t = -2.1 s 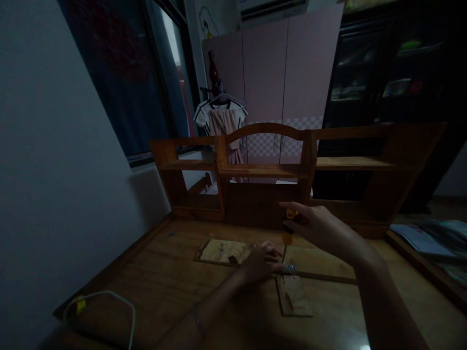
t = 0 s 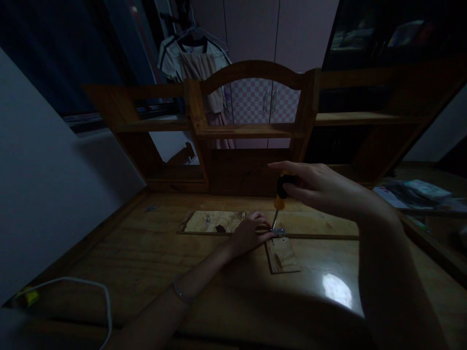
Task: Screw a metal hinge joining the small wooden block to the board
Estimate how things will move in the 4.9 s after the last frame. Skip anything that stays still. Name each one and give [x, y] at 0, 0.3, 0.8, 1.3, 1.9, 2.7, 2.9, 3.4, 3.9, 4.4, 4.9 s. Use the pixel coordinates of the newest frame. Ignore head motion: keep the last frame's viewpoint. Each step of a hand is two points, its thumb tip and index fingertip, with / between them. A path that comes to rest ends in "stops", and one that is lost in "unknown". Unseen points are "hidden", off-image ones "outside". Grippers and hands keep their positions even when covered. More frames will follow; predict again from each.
left hand: [276, 235]/[273, 229] [275, 235]/[272, 228] [268, 240]/[264, 211] stops
right hand: [284, 184]/[269, 167] [276, 186]/[266, 164] [280, 190]/[266, 162] [280, 183]/[270, 158] [275, 183]/[270, 163] [273, 181]/[269, 164] [274, 178]/[269, 163] [276, 182]/[268, 156] [275, 182]/[270, 162] [276, 177]/[272, 161] [275, 180]/[272, 155]

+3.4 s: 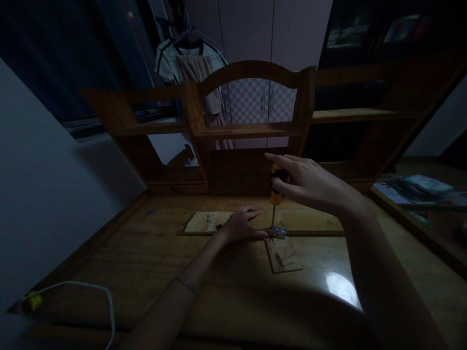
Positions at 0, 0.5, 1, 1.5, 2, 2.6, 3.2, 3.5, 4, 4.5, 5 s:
right hand: [274, 180]/[266, 155] [273, 180]/[268, 160] [274, 176]/[270, 160] [273, 178]/[269, 154] [276, 177]/[269, 158] [273, 179]/[264, 162] [275, 174]/[268, 155] [271, 172]/[268, 163] [272, 172]/[264, 159] [276, 167]/[269, 155] [272, 172]/[261, 155]

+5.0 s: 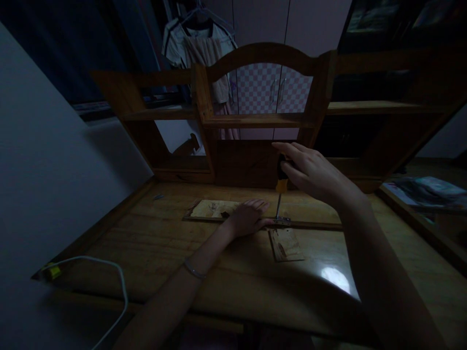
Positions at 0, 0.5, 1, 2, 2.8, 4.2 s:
right hand: [283, 163]/[272, 145] [280, 166]/[274, 146] [280, 164]/[276, 148] [281, 170]/[272, 145] [286, 173]/[274, 150] [283, 172]/[275, 159]

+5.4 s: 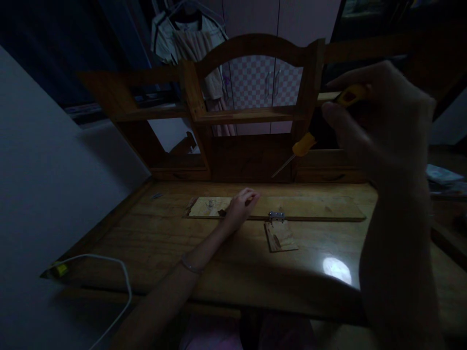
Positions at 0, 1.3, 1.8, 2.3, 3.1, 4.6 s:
yellow and black screwdriver: [312, 136] [380, 129] [391, 129] [395, 129] [379, 135] [328, 161]
small metal screw: hidden hidden hidden hidden [282, 206] [285, 217]
left hand: [260, 197]/[262, 197] [160, 197]/[157, 198] unknown
right hand: [333, 109]/[332, 86] [412, 88]/[428, 58] [434, 81]/[452, 53] [435, 85]/[460, 51] [408, 93]/[432, 59] [335, 128]/[339, 113]

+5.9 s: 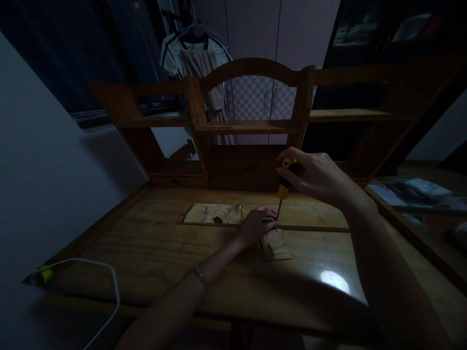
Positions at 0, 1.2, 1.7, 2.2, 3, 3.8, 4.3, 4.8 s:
left hand: [280, 223]/[280, 221] [279, 224]/[279, 222] [277, 224]/[279, 221] [278, 224]/[278, 221] [274, 224]/[279, 220] [269, 233]/[267, 206] [264, 228]/[265, 207] [264, 226]/[266, 207]

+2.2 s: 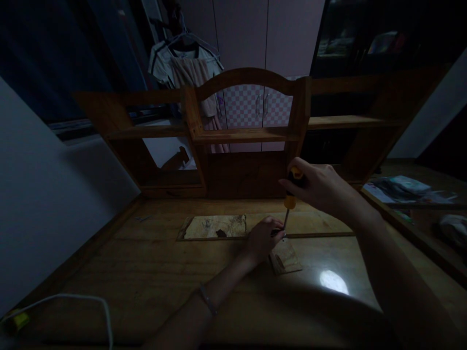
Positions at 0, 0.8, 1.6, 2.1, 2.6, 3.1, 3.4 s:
left hand: [284, 235]/[285, 232] [280, 235]/[286, 230] [276, 246]/[272, 216] [270, 240]/[269, 217] [271, 237]/[271, 217] [271, 237]/[270, 218] [269, 241]/[270, 219]
right hand: [284, 183]/[289, 176] [290, 191]/[280, 175] [286, 186]/[279, 178] [292, 188]/[281, 166] [291, 184]/[286, 168] [293, 179]/[285, 162] [292, 178]/[286, 161]

